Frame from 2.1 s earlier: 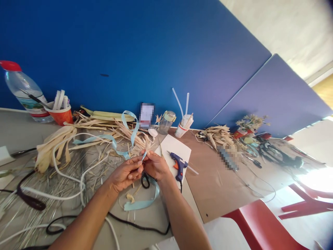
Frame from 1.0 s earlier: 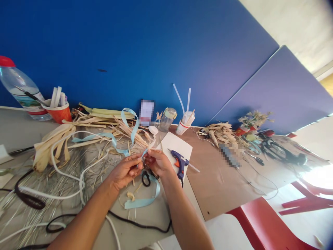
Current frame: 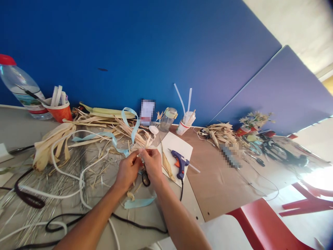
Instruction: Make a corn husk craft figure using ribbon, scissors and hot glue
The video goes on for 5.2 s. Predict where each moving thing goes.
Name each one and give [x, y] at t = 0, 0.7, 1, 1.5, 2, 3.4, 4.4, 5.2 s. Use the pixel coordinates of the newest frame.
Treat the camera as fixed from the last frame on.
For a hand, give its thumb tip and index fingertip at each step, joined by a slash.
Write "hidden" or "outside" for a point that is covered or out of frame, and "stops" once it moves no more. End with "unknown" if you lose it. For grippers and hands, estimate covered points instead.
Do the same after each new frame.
corn husk flower with ribbon-wrapped stem: [141, 151] [144, 151] [145, 154] [142, 150] [145, 152] [138, 150] [138, 149] [135, 147]
blue hot glue gun: [180, 161] [180, 161] [180, 161] [180, 161] [180, 161] hidden [190, 157] [183, 142]
left hand: [142, 158]/[144, 151] [143, 159]/[145, 157] [143, 161]/[148, 159] [144, 157]/[146, 153] [147, 163]/[150, 156] [142, 155]/[143, 150] [143, 156]/[142, 150] [139, 153]/[140, 147]
right hand: [141, 149]/[144, 152] [146, 149]/[148, 154] [148, 152]/[146, 152] [149, 148]/[146, 147] [146, 151]/[147, 153] [165, 150]/[164, 145] [192, 164]/[190, 169] [177, 151]/[176, 145]

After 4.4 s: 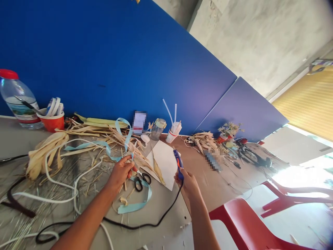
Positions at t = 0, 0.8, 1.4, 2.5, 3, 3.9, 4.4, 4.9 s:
blue hot glue gun: [178, 162] [171, 148] [161, 157] [150, 165] stops
left hand: [137, 161]/[136, 157] [134, 158]/[134, 154] [134, 157]/[132, 162] [131, 156]/[131, 159] stops
right hand: [180, 167]/[178, 172] [167, 155]/[166, 150] [154, 165]/[152, 162] [146, 170]/[144, 169] [147, 169]/[145, 168] [146, 170]/[145, 166] unknown

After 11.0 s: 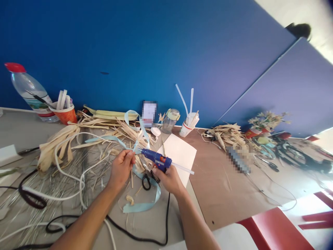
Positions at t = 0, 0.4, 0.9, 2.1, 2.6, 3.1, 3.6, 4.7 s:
corn husk flower with ribbon-wrapped stem: [135, 147] [135, 146] [136, 148] [147, 151] [147, 154] [148, 157] [146, 155] [147, 152]
left hand: [134, 151]/[135, 155] [134, 152]/[134, 154] [137, 154]/[137, 157] [146, 161]/[145, 165] [145, 162]/[144, 165] [146, 168]/[148, 164] [143, 165]/[148, 160] [142, 158]/[143, 149]

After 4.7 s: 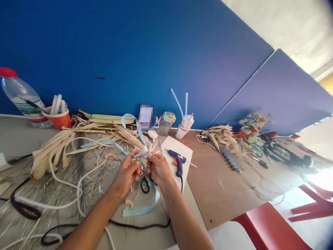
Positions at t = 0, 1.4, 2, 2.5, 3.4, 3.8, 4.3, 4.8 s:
left hand: [141, 160]/[141, 151] [145, 163]/[145, 154] [145, 166]/[147, 157] [145, 167]/[148, 156] [144, 167]/[147, 158] [143, 162]/[144, 153] [147, 162]/[146, 158] [144, 160]/[147, 164]
right hand: [148, 154]/[150, 158] [147, 154]/[150, 159] [152, 156]/[149, 158] [151, 157]/[147, 156] [149, 156]/[148, 147] [152, 153]/[150, 148] [149, 154]/[148, 158] [152, 151]/[151, 156]

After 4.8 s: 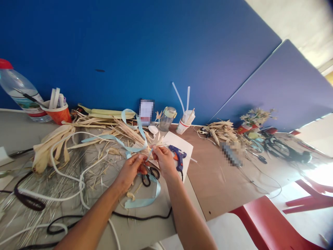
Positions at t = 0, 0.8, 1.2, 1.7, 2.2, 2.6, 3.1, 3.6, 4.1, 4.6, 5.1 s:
corn husk flower with ribbon-wrapped stem: [149, 151] [151, 151] [147, 154] [136, 148] [135, 148] [134, 147] [133, 148] stops
left hand: [145, 155]/[148, 159] [146, 158]/[148, 160] [147, 161]/[148, 162] [139, 153]/[140, 153] [139, 153]/[138, 153] [139, 152]/[139, 152] [139, 152]/[137, 155] [140, 153]/[139, 156] [141, 154]/[140, 156] stops
right hand: [153, 146]/[152, 151] [154, 148]/[149, 149] [149, 153]/[144, 155] [142, 158]/[140, 155] [139, 159]/[141, 162] [138, 159]/[141, 161] [139, 158]/[139, 162] [142, 156]/[139, 161] [141, 160]/[143, 162] [141, 157]/[142, 161] [142, 157]/[143, 161]

